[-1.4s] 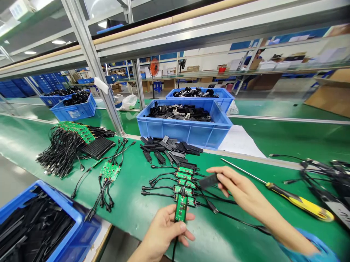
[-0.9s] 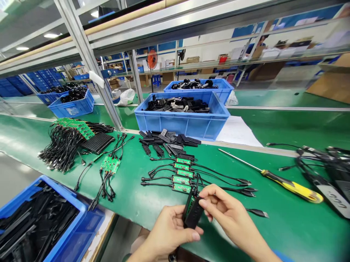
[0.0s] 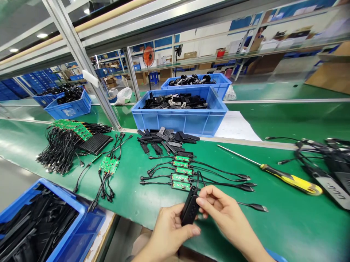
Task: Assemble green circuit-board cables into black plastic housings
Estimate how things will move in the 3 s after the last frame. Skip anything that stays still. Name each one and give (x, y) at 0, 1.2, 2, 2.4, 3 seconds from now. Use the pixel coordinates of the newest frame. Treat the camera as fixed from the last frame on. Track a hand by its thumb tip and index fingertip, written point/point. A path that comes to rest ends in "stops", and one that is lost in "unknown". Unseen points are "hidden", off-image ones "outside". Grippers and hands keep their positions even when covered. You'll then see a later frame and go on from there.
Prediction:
green circuit-board cable: (181, 186) (180, 192) (170, 205) (174, 199) (186, 213)
black plastic housing cover: hidden hidden (207, 155) (201, 174) (189, 213)
green circuit-board cable: (180, 178) (181, 183) (170, 190) stops
left hand: (208, 233)/(203, 216) (192, 206)/(187, 168) (162, 214)/(162, 204) (183, 213)/(180, 201) (205, 247)/(202, 220)
right hand: (195, 197)/(200, 202) (271, 148)/(270, 150) (208, 155)/(206, 143) unknown

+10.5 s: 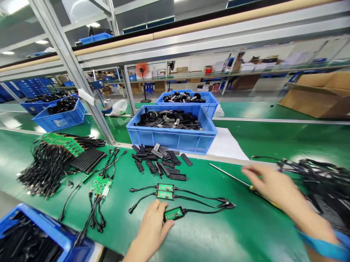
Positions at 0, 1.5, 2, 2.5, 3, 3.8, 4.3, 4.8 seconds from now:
green circuit-board cable: (173, 214) (180, 221) (225, 217) hidden hidden hidden hidden hidden
black plastic housing cover: (186, 159) (181, 219) (222, 217) hidden hidden hidden hidden hidden
green circuit-board cable: (165, 195) (165, 195) (165, 195) (166, 199) (162, 205) (178, 213) (179, 215) (190, 223)
black plastic housing cover: hidden hidden hidden hidden hidden (188, 214) (182, 218) (191, 221)
left hand: (170, 222)/(170, 210) (184, 233)/(188, 231) (201, 238)/(199, 213) (161, 205)/(160, 195) (162, 210)/(161, 210) (192, 240)/(189, 217) (193, 242)/(191, 221) (191, 238)/(193, 228)
right hand: (242, 169)/(241, 173) (186, 208)/(182, 209) (239, 204)/(224, 194) (235, 172)/(233, 173) (169, 169)/(174, 171) (189, 211)/(186, 197) (185, 212)/(188, 207) (196, 209)/(187, 209)

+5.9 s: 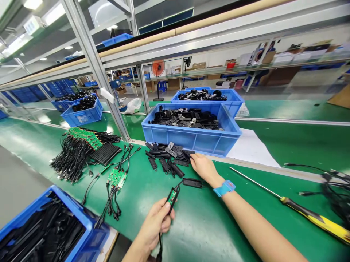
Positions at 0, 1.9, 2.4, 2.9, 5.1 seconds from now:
black plastic housing base: (192, 183) (192, 183) (192, 183) (186, 187) hidden
left hand: (173, 203)/(174, 204) (180, 222)/(181, 203) (122, 188)/(116, 177) (117, 173)/(113, 169) unknown

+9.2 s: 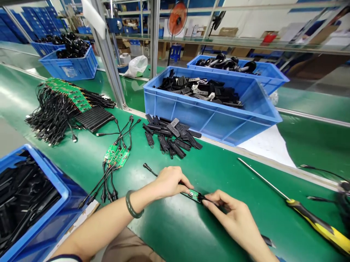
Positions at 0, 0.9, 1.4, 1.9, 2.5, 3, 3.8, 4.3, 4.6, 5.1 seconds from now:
black plastic housing base: (193, 196) (191, 195) (192, 194) (186, 206) (191, 207) (194, 205) (181, 165) (185, 167) stops
green circuit-board cable: (194, 194) (192, 194) (192, 192) (186, 205) (192, 206) (194, 204) (180, 164) (185, 166) stops
green circuit-board cable: (112, 154) (112, 154) (112, 154) (112, 154) (112, 154) (112, 154) (112, 154) (108, 149) (133, 172) (190, 226)
left hand: (191, 192)/(194, 186) (190, 192)/(193, 187) (190, 191)/(192, 186) (162, 200)/(169, 195) (171, 196)/(177, 195) (173, 199)/(176, 196) (140, 169)/(142, 164) (101, 154)/(112, 155) (153, 187)/(159, 186) (147, 148)/(148, 142)
right hand: (202, 200)/(204, 204) (209, 204)/(199, 194) (206, 199)/(197, 195) (193, 211)/(179, 202) (194, 209)/(181, 202) (197, 211)/(181, 203) (190, 170)/(181, 165) (170, 220)/(158, 219) unknown

